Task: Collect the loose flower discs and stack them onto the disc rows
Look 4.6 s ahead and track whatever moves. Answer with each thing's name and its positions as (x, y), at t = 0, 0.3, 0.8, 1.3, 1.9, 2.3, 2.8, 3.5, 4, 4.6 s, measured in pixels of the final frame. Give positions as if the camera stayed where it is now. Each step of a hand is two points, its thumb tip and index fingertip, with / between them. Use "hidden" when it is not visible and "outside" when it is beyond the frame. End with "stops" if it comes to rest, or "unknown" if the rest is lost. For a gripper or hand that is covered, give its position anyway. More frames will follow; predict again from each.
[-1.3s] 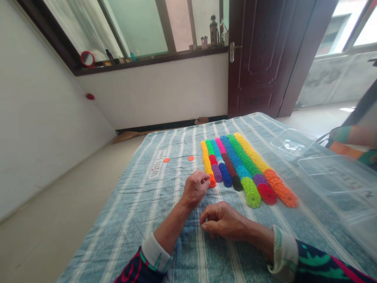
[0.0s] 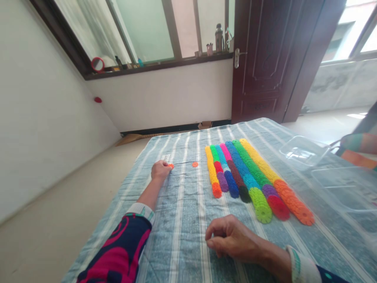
small orange flower disc: (171, 166) (184, 177) (219, 195) (219, 194) (219, 195) (219, 195) (219, 195) (219, 195) (219, 195) hidden
small orange flower disc: (195, 164) (195, 164) (195, 164) (195, 164) (195, 164) (195, 164) (195, 164) (195, 165) (215, 191) (221, 195)
left hand: (171, 168)/(170, 168) (184, 178)/(182, 178) (216, 195)/(217, 197) (217, 193)/(220, 197) (210, 188)/(212, 191) (213, 192)/(216, 195) (190, 167)/(192, 166) (195, 166)/(193, 167) (211, 191)/(207, 194) (218, 195)/(218, 196)

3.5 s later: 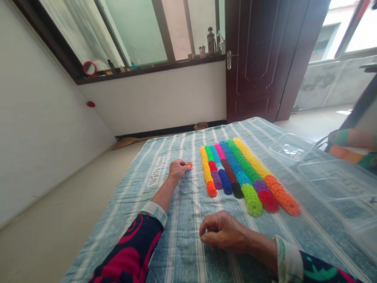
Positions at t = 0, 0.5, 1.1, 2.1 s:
small orange flower disc: (190, 166) (208, 190) (214, 193) (214, 193)
left hand: (190, 167)/(188, 168) (205, 190)/(202, 193) (212, 194)/(212, 194) (211, 192)/(213, 193)

